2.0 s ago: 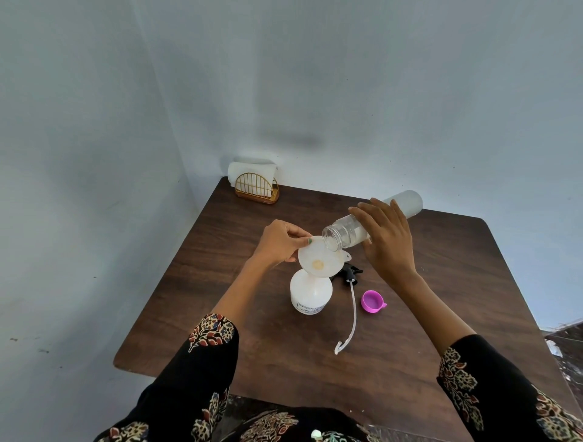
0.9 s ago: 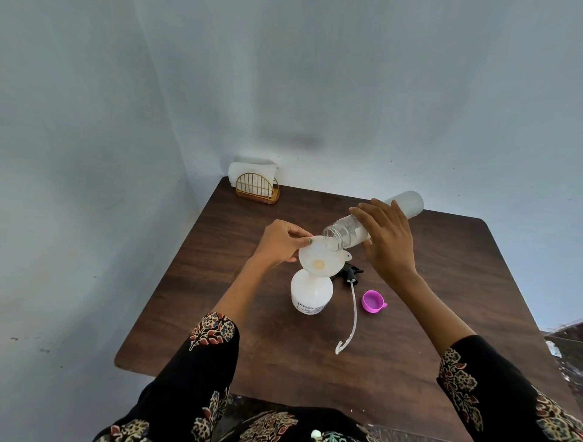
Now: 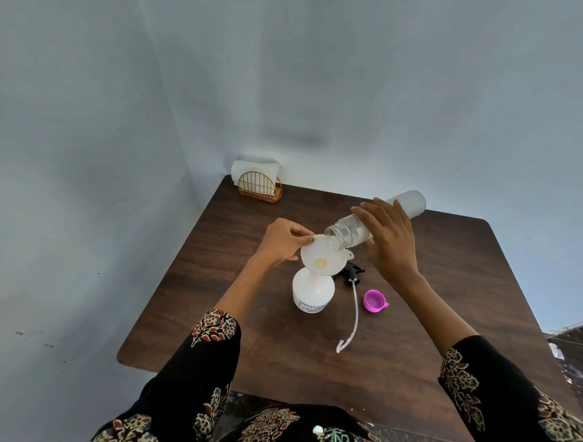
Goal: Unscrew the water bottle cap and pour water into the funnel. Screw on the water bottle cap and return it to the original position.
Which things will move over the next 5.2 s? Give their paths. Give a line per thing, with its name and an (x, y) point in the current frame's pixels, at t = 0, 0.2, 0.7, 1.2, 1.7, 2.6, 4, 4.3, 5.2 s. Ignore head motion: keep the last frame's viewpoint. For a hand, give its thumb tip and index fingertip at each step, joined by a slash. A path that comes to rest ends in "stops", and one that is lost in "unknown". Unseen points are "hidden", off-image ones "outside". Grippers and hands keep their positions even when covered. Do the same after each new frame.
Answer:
clear water bottle: (375, 220) (376, 219) (376, 219) (376, 220) (369, 225) (374, 156) (335, 155) (342, 145) (346, 151)
purple bottle cap: (374, 301) (374, 301) (374, 301) (374, 301) (374, 301) (374, 301) (391, 127) (369, 36) (367, 89)
left hand: (312, 239)/(312, 232) (312, 239)/(312, 233) (312, 239)/(313, 233) (313, 239)/(313, 233) (313, 239)/(313, 233) (384, 178)/(372, 148) (352, 168)/(338, 147) (361, 155)/(345, 131) (361, 164)/(349, 136)
right hand: (362, 230)/(357, 211) (364, 232)/(358, 211) (367, 233)/(359, 209) (368, 230)/(358, 210) (358, 239)/(356, 210) (359, 134)/(373, 128) (381, 134)/(390, 123) (356, 64)/(379, 54) (365, 32)/(402, 66)

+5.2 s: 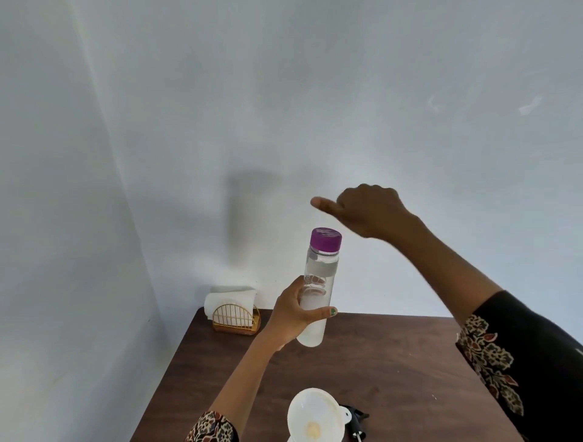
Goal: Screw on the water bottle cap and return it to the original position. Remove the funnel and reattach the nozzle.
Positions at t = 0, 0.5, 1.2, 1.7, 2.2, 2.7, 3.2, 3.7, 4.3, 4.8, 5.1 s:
clear water bottle: (318, 292) (315, 293) (316, 303) (301, 320) (282, 293) stops
purple bottle cap: (325, 240) (322, 244) (325, 258) (300, 280) (283, 271) (278, 271) stops
left hand: (335, 305)/(318, 276) (332, 305)/(313, 276) (331, 316)/(312, 286) (315, 323)/(300, 302) (292, 298)/(278, 274) (288, 303)/(269, 277) (276, 387)/(285, 342) outside/(307, 430) stops
right hand: (313, 201)/(351, 221) (318, 241)/(309, 234) (304, 263)/(317, 255) (302, 300)/(292, 272) (283, 283)/(281, 261) (288, 285)/(279, 258) (303, 310)/(297, 310) (328, 401)/(317, 391) (329, 401)/(319, 396) (329, 404)/(319, 405) (331, 411)/(326, 420)

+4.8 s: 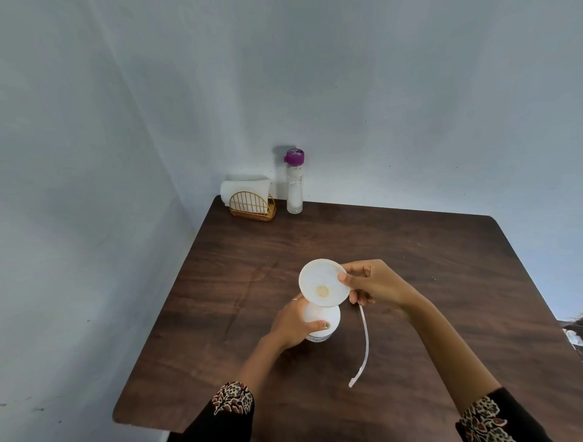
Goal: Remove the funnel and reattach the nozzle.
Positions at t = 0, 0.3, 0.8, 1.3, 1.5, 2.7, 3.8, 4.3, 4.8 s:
white funnel: (324, 283) (326, 284) (338, 260) (335, 203) (329, 205) (330, 212) stops
black spray nozzle with tube: (358, 301) (358, 301) (358, 301) (358, 301) (358, 301) (350, 295) (373, 168) (378, 193) (363, 227)
left hand: (332, 323)/(318, 295) (330, 323)/(318, 294) (319, 316)/(314, 275) (323, 192)/(322, 188) (324, 194)/(316, 194) (296, 289)/(307, 268) (328, 279)/(332, 284) (322, 292)/(326, 292) (322, 288)/(326, 278)
right hand: (338, 273)/(329, 274) (339, 278)/(334, 285) (352, 249)/(344, 258) (349, 194)/(346, 187) (342, 204)/(337, 193) (346, 289)/(357, 276) (372, 174)/(395, 151) (377, 201)/(404, 177) (352, 244)/(365, 243)

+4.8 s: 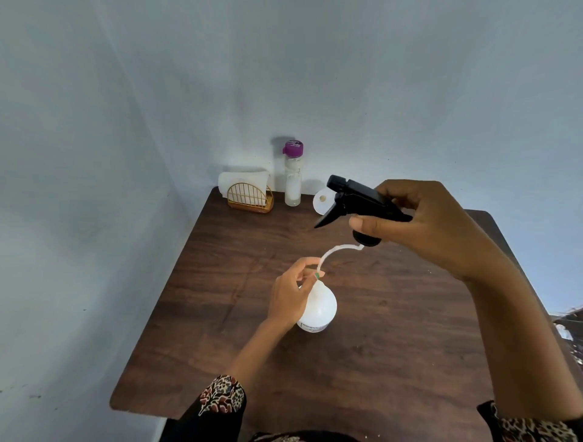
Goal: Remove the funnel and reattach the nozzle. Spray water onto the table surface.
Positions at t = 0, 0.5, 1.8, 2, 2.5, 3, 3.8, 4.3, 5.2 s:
white spray bottle: (316, 308) (317, 310) (318, 312) (319, 312) (317, 313) (319, 314) (317, 314) (317, 313) (521, 402)
black spray nozzle with tube: (361, 206) (321, 203) (314, 273) (316, 274) (321, 272) (324, 274) (326, 275) (327, 275) (534, 332)
left hand: (317, 273)/(322, 263) (336, 281)/(330, 271) (326, 300)/(313, 283) (325, 298)/(313, 283) (324, 296)/(317, 284) (323, 297)/(317, 286) (324, 298)/(316, 288) (335, 308)/(317, 287) outside/(525, 370)
right hand: (350, 220)/(363, 220) (313, 215)/(318, 218) (306, 286)/(317, 282) (308, 289)/(317, 285) (306, 291)/(329, 285) (310, 293)/(325, 285) (316, 299)/(324, 285) (300, 282)/(332, 256) (524, 322)/(499, 329)

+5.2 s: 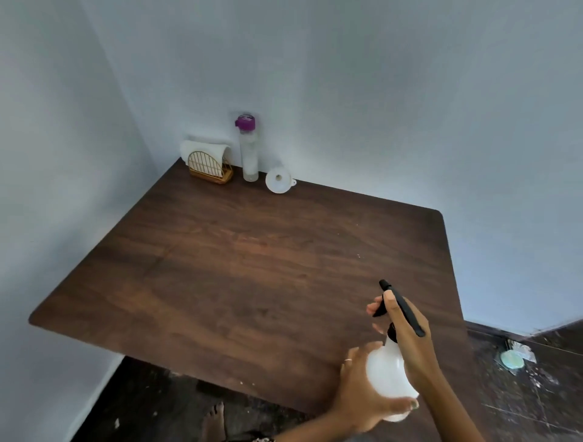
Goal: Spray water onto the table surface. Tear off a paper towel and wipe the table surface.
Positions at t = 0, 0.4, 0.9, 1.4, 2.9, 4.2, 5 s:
white spray bottle: (391, 379) (419, 417) (415, 428) (405, 406) (334, 187) stops
black spray nozzle with tube: (398, 309) (405, 335) (413, 339) (405, 328) (338, 160) (337, 154) (337, 154)
left hand: (428, 412)/(390, 345) (454, 433)/(411, 378) (443, 427)/(418, 386) (437, 425)/(413, 373) (348, 196)/(331, 171) (212, 170)/(215, 167) (191, 135)/(188, 135)
right hand: (387, 298)/(372, 304) (389, 318)/(381, 343) (400, 319)/(389, 343) (378, 337)/(383, 324) (336, 170)/(341, 164) (234, 172)/(231, 169) (225, 144)/(232, 140)

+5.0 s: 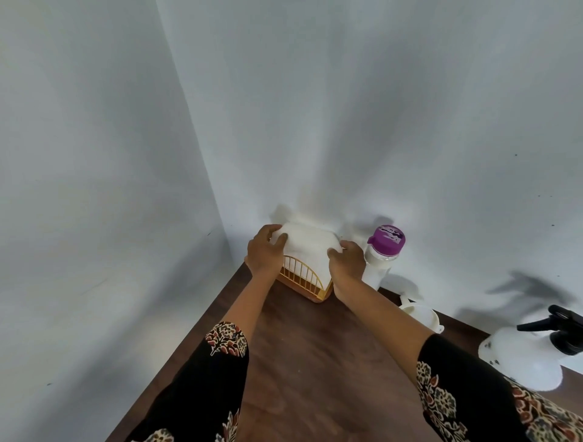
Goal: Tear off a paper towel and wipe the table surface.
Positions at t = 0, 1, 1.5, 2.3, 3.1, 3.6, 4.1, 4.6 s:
white paper towel sheet: (307, 251) (302, 250) (299, 254) (321, 235) (396, 345) outside outside outside
left hand: (285, 230)/(279, 225) (280, 236)/(282, 240) (282, 238)/(283, 242) (283, 246)/(283, 245) (395, 368)/(380, 322) outside/(399, 414) outside outside
right hand: (334, 251)/(342, 241) (304, 234)/(308, 220) (302, 228)/(298, 227) (325, 191)/(326, 188) (435, 272)/(445, 269) outside outside outside

